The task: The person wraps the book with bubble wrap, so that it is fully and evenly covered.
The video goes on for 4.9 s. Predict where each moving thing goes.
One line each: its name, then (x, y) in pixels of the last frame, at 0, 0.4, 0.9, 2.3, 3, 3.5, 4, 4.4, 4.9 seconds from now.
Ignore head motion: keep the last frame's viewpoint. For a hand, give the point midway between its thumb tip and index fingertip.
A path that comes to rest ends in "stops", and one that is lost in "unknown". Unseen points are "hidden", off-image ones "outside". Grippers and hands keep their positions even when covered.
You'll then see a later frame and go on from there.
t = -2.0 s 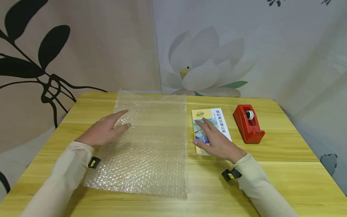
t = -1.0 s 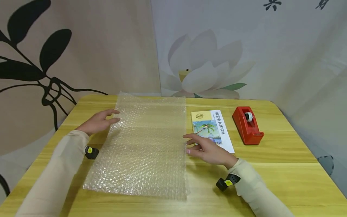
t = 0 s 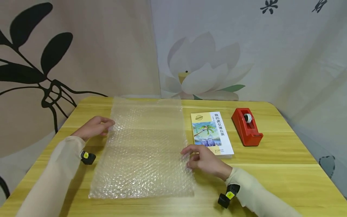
left hand: (111, 122) (104, 126) (98, 133) (110, 126) (135, 127) (145, 124) (156, 121) (166, 121) (175, 119)
right hand: (181, 160) (184, 155) (184, 148) (189, 137) (197, 134) (202, 132) (209, 129) (212, 130) (214, 130)

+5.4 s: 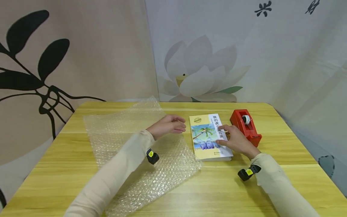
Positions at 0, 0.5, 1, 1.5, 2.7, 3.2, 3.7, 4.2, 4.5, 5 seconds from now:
left hand: (181, 122) (186, 122) (189, 121) (193, 124) (198, 129) (197, 128) (197, 127) (196, 126) (194, 126) (192, 125)
right hand: (213, 136) (213, 135) (214, 135) (213, 136) (213, 136) (213, 135) (214, 133) (214, 130) (214, 128) (212, 127)

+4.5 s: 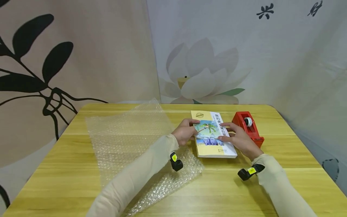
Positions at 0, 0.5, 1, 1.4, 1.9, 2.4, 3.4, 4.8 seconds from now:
paperback book with palm tree cover: (213, 134) (210, 133) (207, 132) (200, 133) (196, 133) (189, 133) (175, 135) (158, 136)
left hand: (196, 128) (193, 127) (189, 127) (183, 127) (179, 127) (173, 127) (159, 129) (143, 130)
right hand: (216, 131) (214, 129) (210, 129) (204, 129) (200, 129) (194, 129) (180, 131) (167, 131)

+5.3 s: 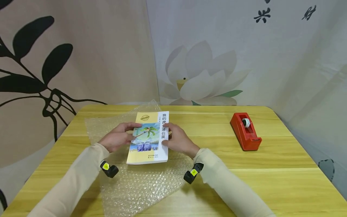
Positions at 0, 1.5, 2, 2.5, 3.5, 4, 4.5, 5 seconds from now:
paperback book with palm tree cover: (150, 137) (138, 137) stops
left hand: (137, 132) (125, 132) (123, 133) (122, 133) (123, 133) (125, 135) (125, 135) (126, 138)
right hand: (160, 133) (148, 137) (147, 138) (147, 137) (146, 140) stops

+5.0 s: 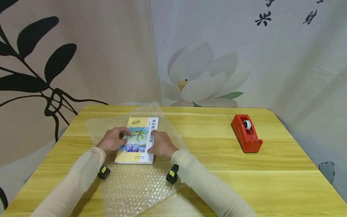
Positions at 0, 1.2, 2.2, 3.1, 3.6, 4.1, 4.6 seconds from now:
clear bubble wrap sheet: (142, 159) (142, 159) (142, 159) (143, 158) (141, 148) (140, 140) (139, 139)
left hand: (127, 139) (128, 140) (128, 140) (127, 140) (122, 146) (119, 145) unknown
right hand: (147, 142) (145, 144) (129, 192) (133, 194) (131, 179) (133, 157) (137, 148)

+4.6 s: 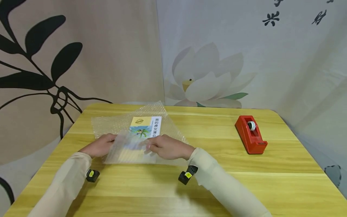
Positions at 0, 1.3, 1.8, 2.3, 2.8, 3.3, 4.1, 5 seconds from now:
right hand: (141, 147) (154, 139) (147, 139) (141, 149) stops

